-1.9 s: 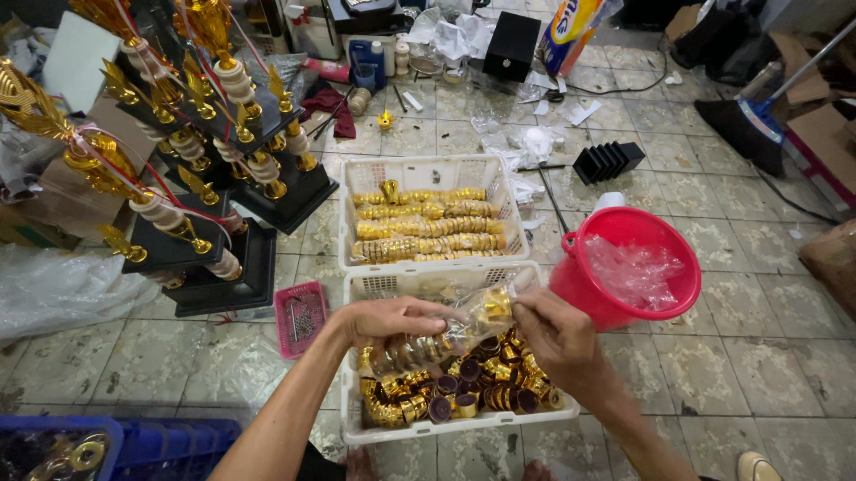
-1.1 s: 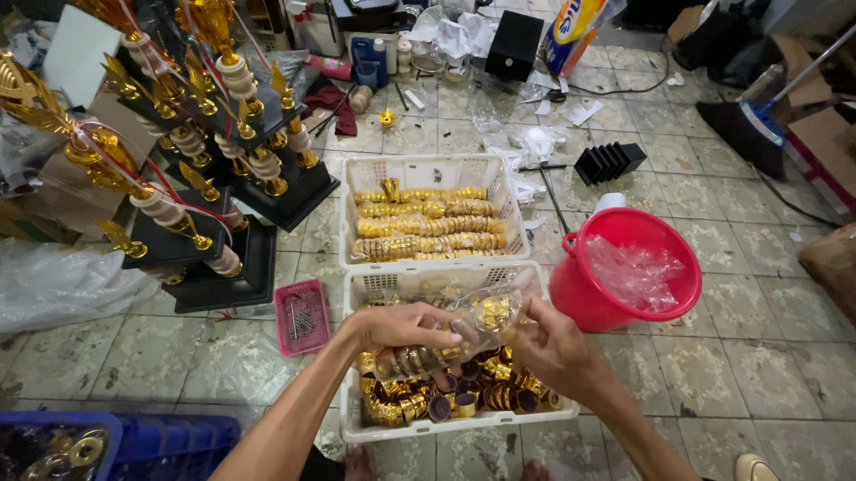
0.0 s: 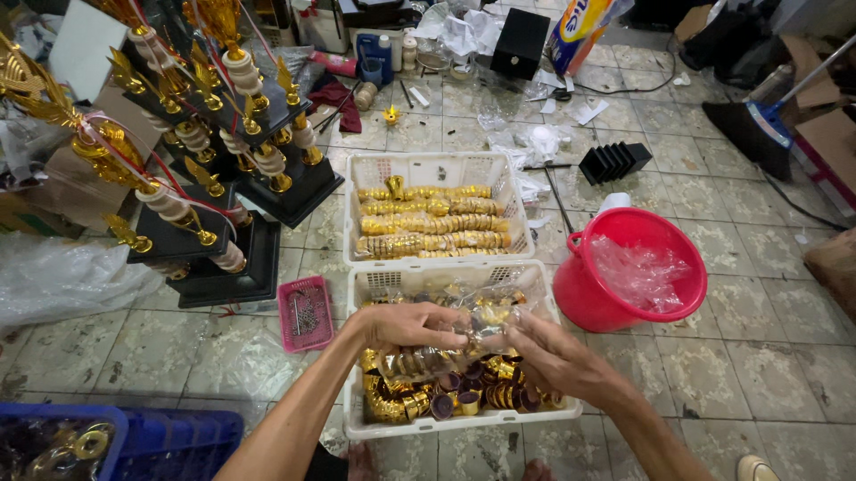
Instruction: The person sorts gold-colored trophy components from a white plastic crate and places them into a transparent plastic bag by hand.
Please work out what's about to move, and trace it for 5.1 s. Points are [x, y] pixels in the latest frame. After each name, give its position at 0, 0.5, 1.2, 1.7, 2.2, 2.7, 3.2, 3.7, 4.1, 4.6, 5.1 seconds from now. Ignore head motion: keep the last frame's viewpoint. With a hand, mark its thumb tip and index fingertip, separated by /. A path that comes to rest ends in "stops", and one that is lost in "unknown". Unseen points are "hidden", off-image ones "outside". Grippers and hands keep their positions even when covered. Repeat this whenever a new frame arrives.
clear plastic bag of stacked gold parts: [445, 346] [443, 359] [445, 356] [445, 340] [434, 324] [430, 335] [442, 344] [450, 346] [449, 352] stops
small gold trophy cap: hidden hidden hidden hidden hidden [501, 282] [513, 307] [503, 335] [484, 334] [485, 343] [477, 338]
left hand: [459, 341]/[477, 324] [472, 342]/[490, 348] [477, 329]/[483, 373] [463, 313]/[467, 317] [452, 310]/[454, 307] [444, 316]/[446, 323] [462, 338]/[458, 336] [468, 339]/[477, 335] [478, 341]/[488, 334] [470, 334]/[476, 329] [472, 334]/[479, 332]
right hand: [509, 334]/[479, 343] [500, 359]/[488, 358] [518, 330]/[518, 321] [561, 276]/[577, 283] [466, 376]/[461, 362] [514, 287]/[504, 279] [525, 317]/[511, 313] [504, 346]/[497, 342] [498, 341]/[507, 322] [507, 366]/[529, 370] [494, 352]/[484, 341]

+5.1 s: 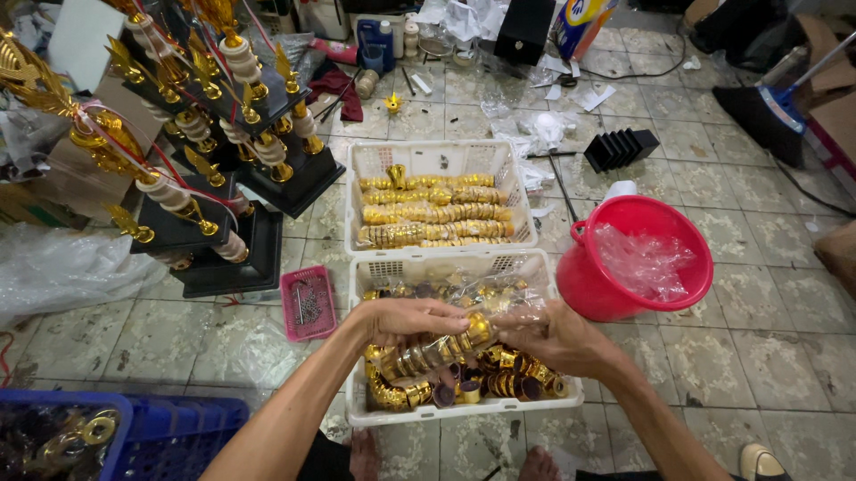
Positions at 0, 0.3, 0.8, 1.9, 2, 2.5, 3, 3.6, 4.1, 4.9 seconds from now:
clear plastic bag of stacked gold parts: [449, 346] [451, 349] [445, 354] [437, 359] [437, 359] [440, 357] [430, 317] [418, 293] [410, 285] [436, 320]
left hand: [472, 324]/[480, 322] [474, 325]/[484, 352] [476, 327]/[486, 357] [474, 324]/[489, 329] [472, 326]/[482, 325] [472, 325]/[486, 317] [456, 298]/[447, 287] [432, 261]/[455, 265] [415, 249]/[455, 256] [444, 302]/[463, 300]
right hand: [494, 341]/[484, 330] [490, 342]/[480, 337] [493, 335]/[489, 346] [456, 360]/[481, 340] [457, 359]/[490, 344] [438, 374]/[480, 336] [502, 301]/[500, 294] [454, 373]/[457, 367] [440, 371]/[452, 376] [548, 276]/[530, 276]

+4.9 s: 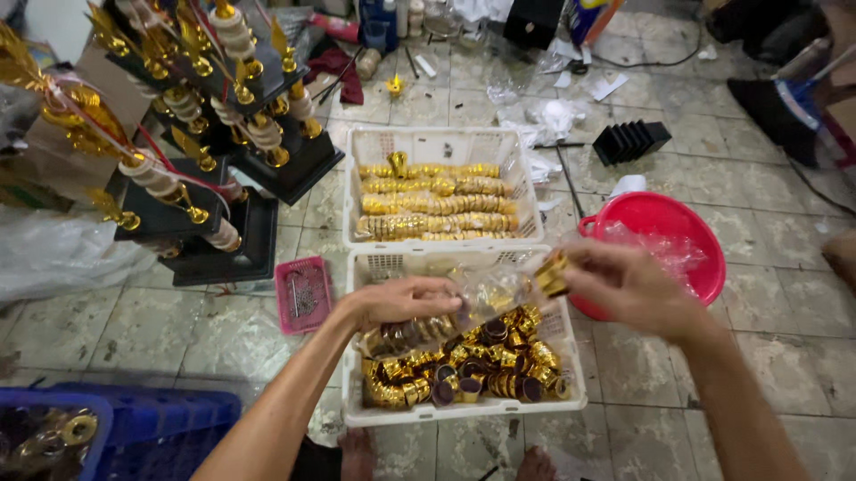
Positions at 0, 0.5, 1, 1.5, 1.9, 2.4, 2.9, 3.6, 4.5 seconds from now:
clear plastic bag of stacked gold parts: [441, 322] [451, 338] [453, 340] [455, 348] [459, 354] [458, 350] [454, 353] stops
small gold trophy cap: [552, 274] [521, 301] [514, 312] [512, 319] [510, 329] hidden hidden hidden hidden
left hand: [452, 305]/[470, 300] [467, 331]/[469, 329] [479, 316]/[483, 307] [483, 317]/[485, 318] [479, 322]/[484, 326] [495, 319]/[492, 325] [473, 313]/[471, 319] [488, 310]/[483, 317] [490, 307]/[488, 316]
right hand: [565, 280]/[545, 279] [530, 307]/[519, 293] [538, 312]/[509, 301] [519, 331]/[521, 312] [538, 324]/[557, 347] [509, 340]/[505, 340] [512, 332]/[495, 323] [479, 347]/[499, 312] [462, 360]/[492, 317]

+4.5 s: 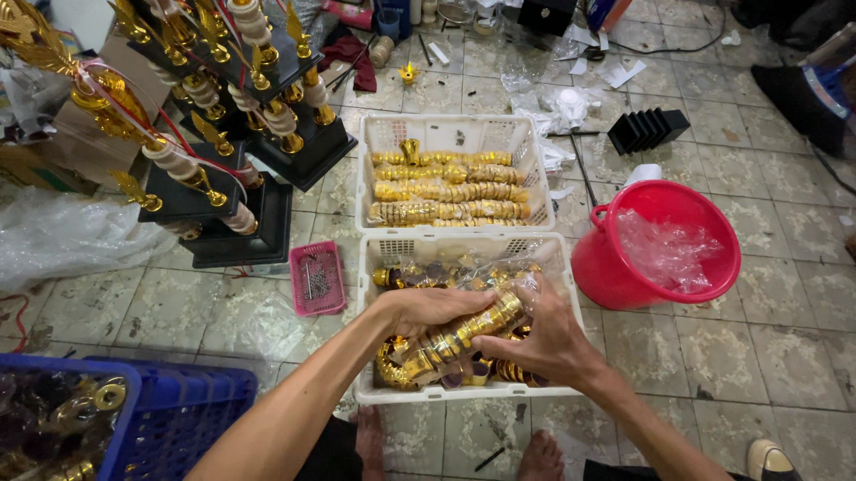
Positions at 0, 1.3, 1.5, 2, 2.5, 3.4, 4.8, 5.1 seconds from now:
clear plastic bag of stacked gold parts: [461, 334] [458, 332] [468, 336] [495, 330] [481, 339] [509, 319] [514, 299] [517, 293]
left hand: [501, 288]/[498, 299] [497, 294]/[492, 293] [503, 314]/[515, 290] [525, 316]/[536, 308] [505, 305]/[532, 320] [539, 318]/[539, 277] [549, 343]/[541, 264] [549, 332]/[539, 252]
right hand: [472, 340]/[502, 299] [511, 313]/[525, 316] [529, 310]/[523, 325] [548, 309]/[552, 305] [528, 332]/[528, 247] [558, 288]/[566, 277] [547, 291]/[550, 276] [549, 294]/[543, 277]

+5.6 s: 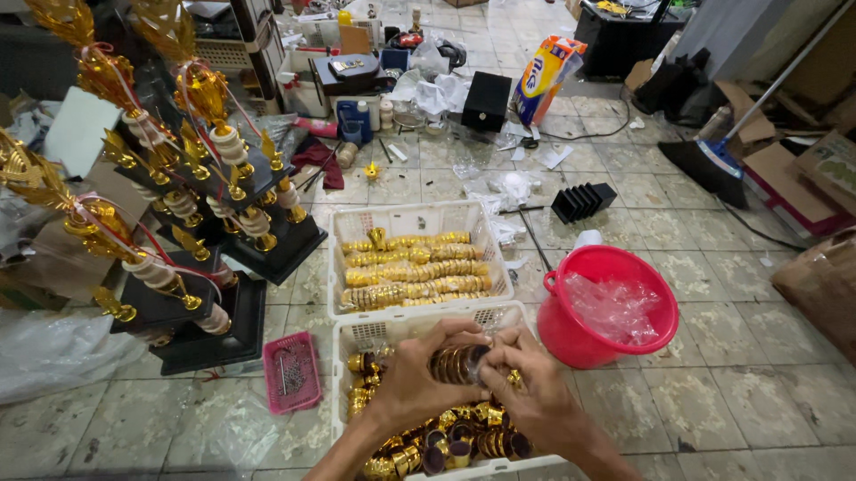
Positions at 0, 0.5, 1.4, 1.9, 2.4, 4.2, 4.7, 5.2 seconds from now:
clear plastic bag of stacked gold parts: [460, 365] [460, 370] [449, 401] [453, 425] [447, 424] [403, 293] [401, 275] [405, 271]
left hand: [491, 396]/[479, 327] [488, 399]/[484, 335] [478, 378]/[464, 323] [477, 361]/[470, 332] [482, 365]/[462, 331] unknown
right hand: [481, 369]/[483, 376] [475, 374]/[472, 371] [475, 385]/[465, 374] [482, 369]/[467, 372] [487, 377]/[465, 370] [451, 278]/[459, 277] [393, 271]/[398, 274] [420, 272]/[420, 268]

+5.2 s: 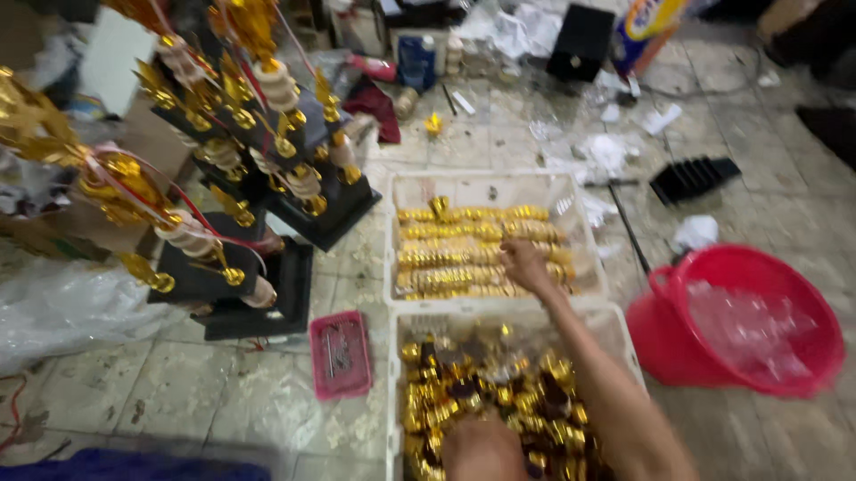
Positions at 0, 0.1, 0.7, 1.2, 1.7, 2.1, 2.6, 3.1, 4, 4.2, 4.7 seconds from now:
empty clear plastic bag: [515, 345] [515, 345] [515, 345] [518, 340] [548, 389] [541, 395] [522, 422] [530, 442] [602, 384] [599, 382] [590, 350]
left hand: [510, 460]/[492, 443] [471, 422]/[480, 421] [503, 379]/[482, 385] [502, 368]/[486, 370] [542, 335]/[549, 344] [578, 394]/[568, 379] [608, 441]/[581, 423] [613, 456]/[608, 451] [583, 478]/[588, 412] [584, 475]/[578, 398] [565, 354]/[553, 352]
right hand: [500, 254]/[500, 248] [523, 279]/[523, 279] [488, 405]/[492, 377] [499, 361]/[504, 356] outside [646, 459]/[631, 397] [645, 454]/[628, 436] [650, 439]/[649, 433] [735, 378]/[690, 387] [764, 367]/[714, 384] [765, 364]/[736, 389]

